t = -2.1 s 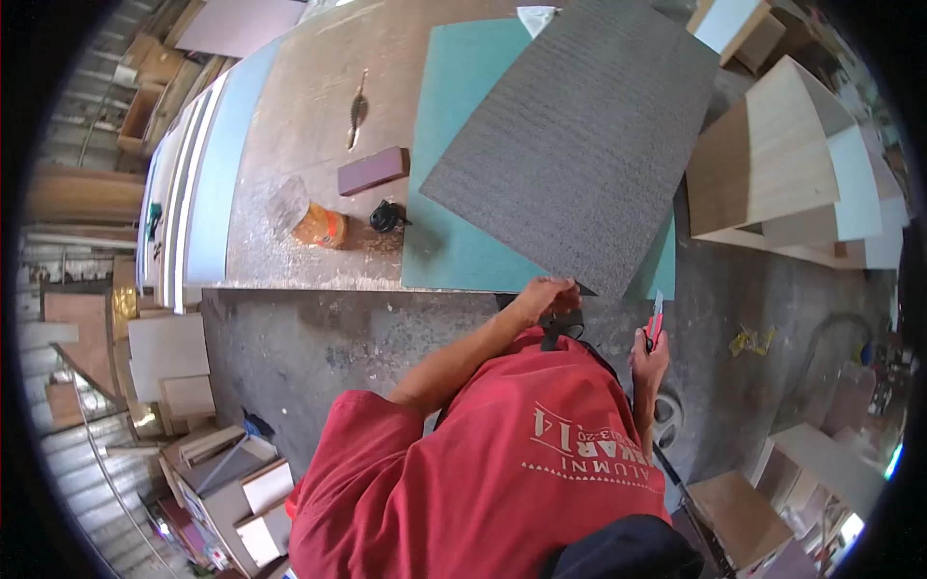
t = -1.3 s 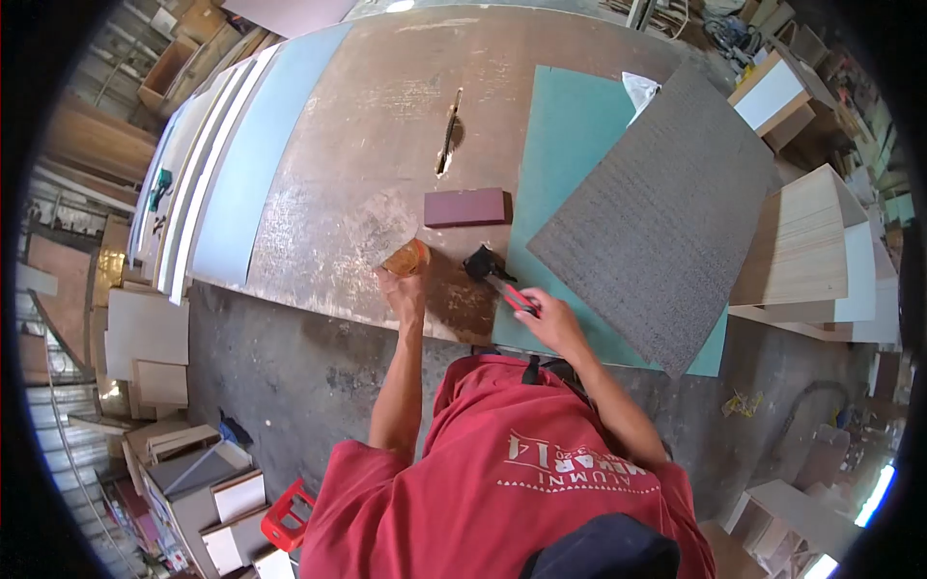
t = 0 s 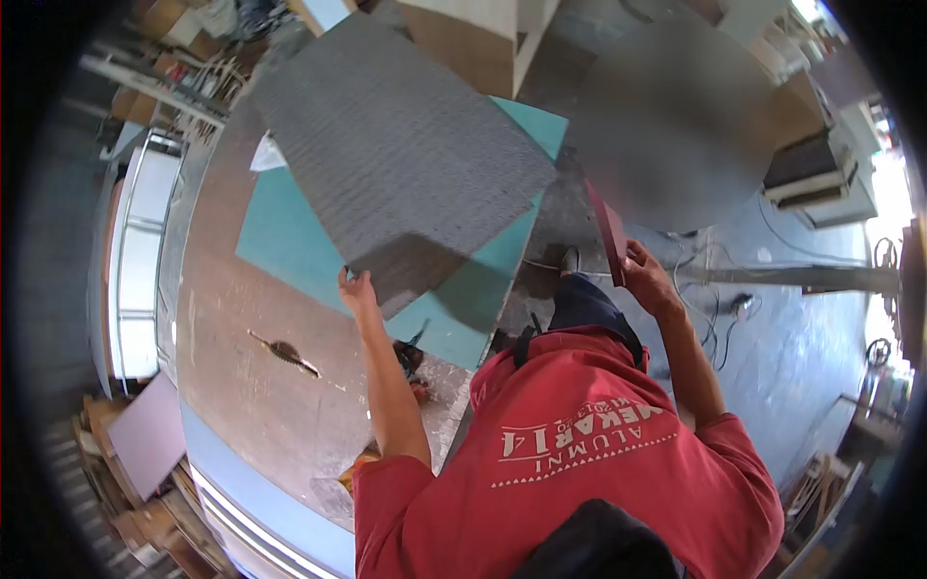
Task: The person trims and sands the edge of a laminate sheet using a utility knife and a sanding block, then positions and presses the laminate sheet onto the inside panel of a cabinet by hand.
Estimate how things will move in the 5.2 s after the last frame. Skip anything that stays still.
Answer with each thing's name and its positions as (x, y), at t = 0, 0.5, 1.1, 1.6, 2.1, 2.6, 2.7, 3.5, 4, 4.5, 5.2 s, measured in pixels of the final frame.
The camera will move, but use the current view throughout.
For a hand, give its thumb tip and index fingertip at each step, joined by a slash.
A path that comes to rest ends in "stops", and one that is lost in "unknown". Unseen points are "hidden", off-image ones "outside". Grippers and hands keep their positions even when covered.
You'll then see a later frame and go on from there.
grey textured laminate sheet: (398, 156) (449, 148) (452, 130) (443, 131) (440, 131) (445, 128) (446, 127) (444, 130) (445, 133) (444, 126) (472, 184)
wooden sanding block with maroon sandpaper: (605, 232) (649, 221) (616, 177) (609, 169) (610, 158) (605, 165) (617, 152) (609, 168) (611, 168) (653, 133) (597, 162)
left hand: (366, 270)/(344, 267) (448, 274)/(415, 264) (588, 139)/(591, 126) (595, 142)/(591, 141) (594, 142)/(591, 142) (595, 140)/(591, 142) (595, 140)/(591, 142) (594, 142)/(592, 141) (595, 142)/(591, 143) (591, 138)/(590, 142) (566, 201)/(575, 199)
right hand: (618, 263)/(610, 245) (666, 219)/(661, 209) (619, 160)/(617, 157) (603, 156)/(603, 148) (598, 155)/(601, 141) (600, 158)/(604, 141) (606, 154)/(609, 137) (607, 159)/(605, 147) (609, 155)/(608, 150) (690, 122)/(667, 115) (622, 184)/(604, 156)

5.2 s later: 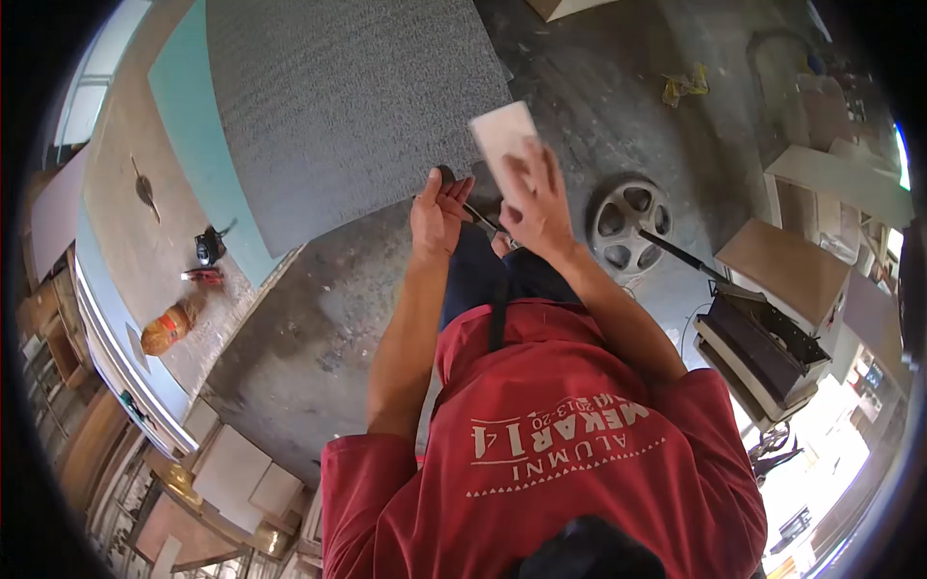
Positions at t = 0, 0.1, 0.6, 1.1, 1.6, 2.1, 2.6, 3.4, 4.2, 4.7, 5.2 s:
grey textured laminate sheet: (348, 94) (354, 95) (355, 100) (353, 106) (347, 114) (347, 119) (350, 112) (349, 94) (355, 104) stops
wooden sanding block with maroon sandpaper: (511, 151) (504, 152) (495, 166) (522, 218) (484, 204) (478, 203) (483, 231) (509, 158) (506, 184) (505, 176) (502, 168)
left hand: (429, 174)/(444, 177) (432, 171)/(446, 175) (437, 174)/(450, 180) (447, 174)/(457, 184) (452, 175)/(460, 180) (455, 175)/(466, 187) (454, 175)/(466, 185) (435, 177)/(449, 184) (457, 174)/(452, 169) (466, 179)/(461, 171) (456, 170)/(459, 172)
right hand: (517, 199)/(510, 154) (516, 201)/(508, 155) (502, 222)/(486, 178) (540, 206)/(524, 196) (477, 169)/(472, 187) (474, 176)/(473, 186) (489, 218)/(487, 203) (512, 218)/(502, 166) (529, 167)/(492, 162) (528, 159)/(486, 156) (523, 150)/(484, 152)

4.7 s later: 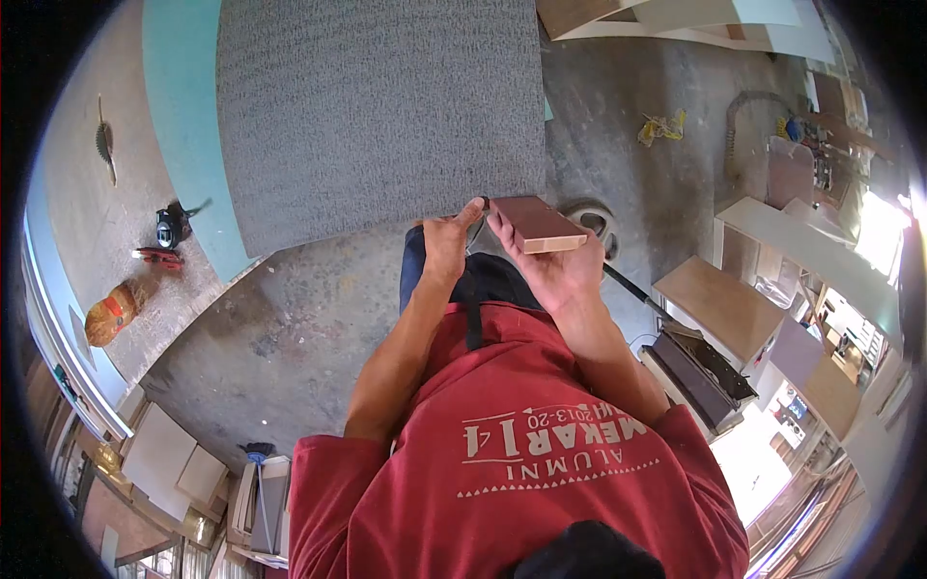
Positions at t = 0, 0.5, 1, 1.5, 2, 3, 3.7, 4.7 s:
grey textured laminate sheet: (380, 101) (379, 104) (383, 104) (387, 74) (416, 3) (396, 13) (394, 14) (409, 17)
wooden sanding block with maroon sandpaper: (537, 224) (535, 215) (573, 214) (616, 236) (550, 230) (516, 206) (543, 203) (493, 219)
left hand: (482, 208)/(475, 196) (479, 199)/(479, 199) (478, 199)/(477, 199) (490, 213)/(492, 216) (571, 162)/(578, 153) (553, 169)/(551, 165) (554, 167)/(552, 165) (537, 131)/(564, 113)
right hand: (564, 214)/(523, 199) (560, 204)/(519, 193) (593, 201)/(545, 195) (639, 238)/(605, 213) (577, 240)/(552, 217) (559, 210)/(538, 197) (580, 204)/(556, 192) (487, 266)/(503, 238)

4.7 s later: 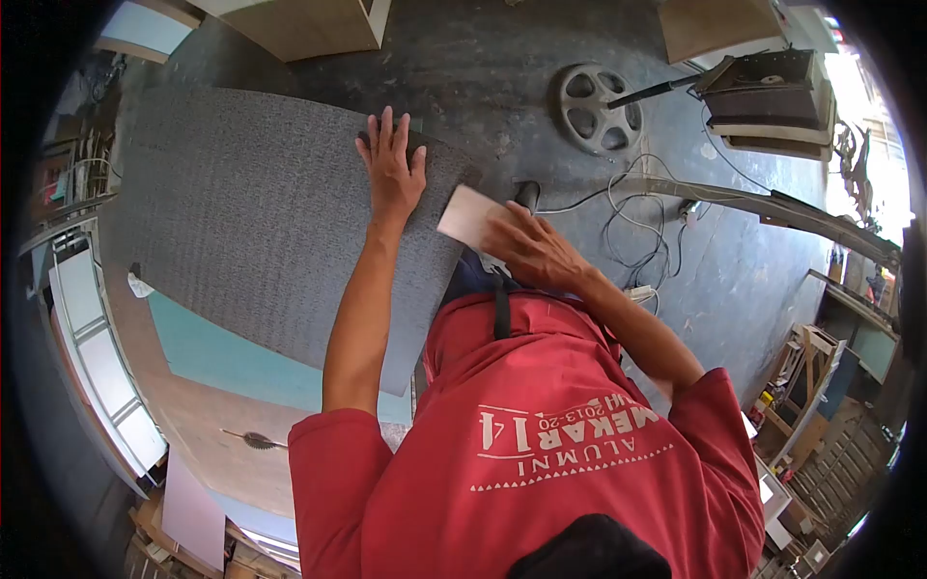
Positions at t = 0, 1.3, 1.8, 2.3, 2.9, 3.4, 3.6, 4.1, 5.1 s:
grey textured laminate sheet: (282, 224) (146, 439) (121, 471) (144, 515) (170, 572) (179, 565) (165, 543) (158, 537) (96, 506)
wooden sanding block with maroon sandpaper: (478, 220) (547, 142) (272, 171) hidden outside hidden hidden hidden (351, 218)
left hand: (420, 146)/(411, 117) (186, 531)/(173, 515) (154, 530)/(144, 513) (145, 519)/(135, 512) (139, 552)/(115, 533) (151, 535)/(119, 515) (152, 505)/(122, 490) (149, 498)/(128, 483) unknown
right hand: (517, 245)/(495, 223) (566, 149)/(549, 139) (519, 333)/(445, 448) unknown

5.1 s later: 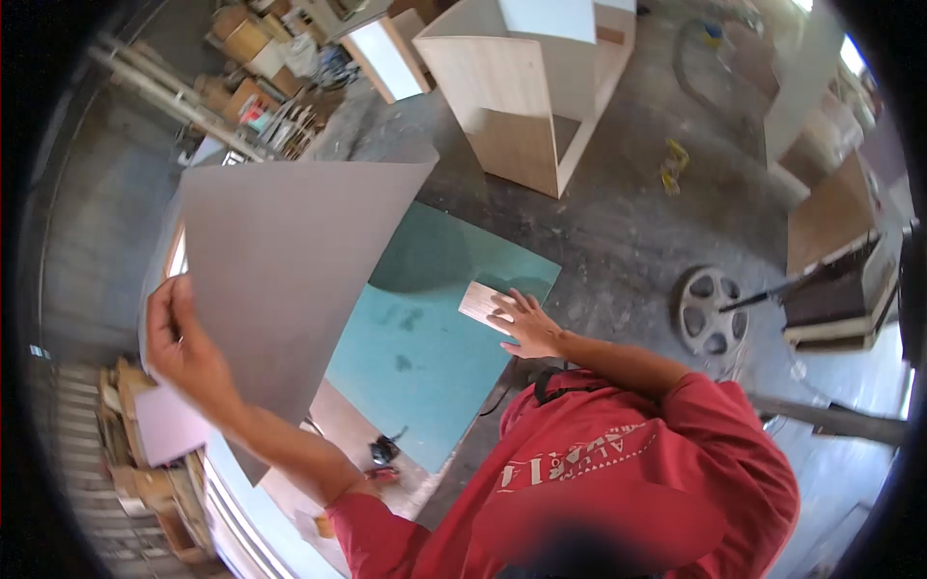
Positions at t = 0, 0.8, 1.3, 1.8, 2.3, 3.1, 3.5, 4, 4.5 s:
grey textured laminate sheet: (282, 275) outside outside (649, 85) (652, 100) (713, 83) (708, 42) (630, 12) (551, 6)
right hand: (507, 338)/(492, 316) (640, 172)/(623, 186) (756, 150)/(724, 170) (789, 143)/(774, 138) (735, 145)/(731, 144) (726, 109)/(723, 107) (704, 117)/(697, 110) (654, 87)/(645, 75) (615, 78)/(596, 72)

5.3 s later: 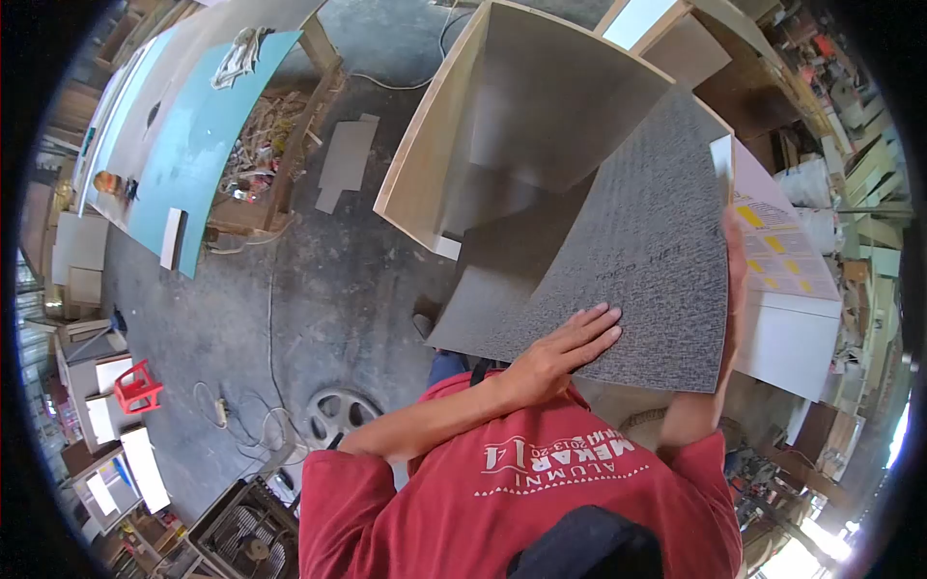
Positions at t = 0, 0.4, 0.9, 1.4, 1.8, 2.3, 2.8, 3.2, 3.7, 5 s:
grey textured laminate sheet: (623, 268) (590, 301) (559, 244) (554, 161) (496, 163) (437, 203) (461, 205) (453, 197) (457, 203) (441, 196)
left hand: (580, 373)/(617, 331) (516, 295)/(511, 257) (448, 358)/(446, 350) (496, 345)/(479, 317) (447, 246)/(435, 231) (425, 228)/(406, 219) (434, 221)/(411, 202) (392, 195)/(354, 191) (415, 198)/(374, 228) (421, 224)/(398, 231)
right hand: (668, 260)/(650, 233) (683, 286)/(684, 230) (629, 245)/(653, 184) (576, 171)/(570, 130) (522, 165)/(535, 135) (464, 267)/(476, 245) (443, 256)/(456, 235) (441, 253)/(452, 233) (441, 255)/(451, 235) (445, 221)/(452, 210)

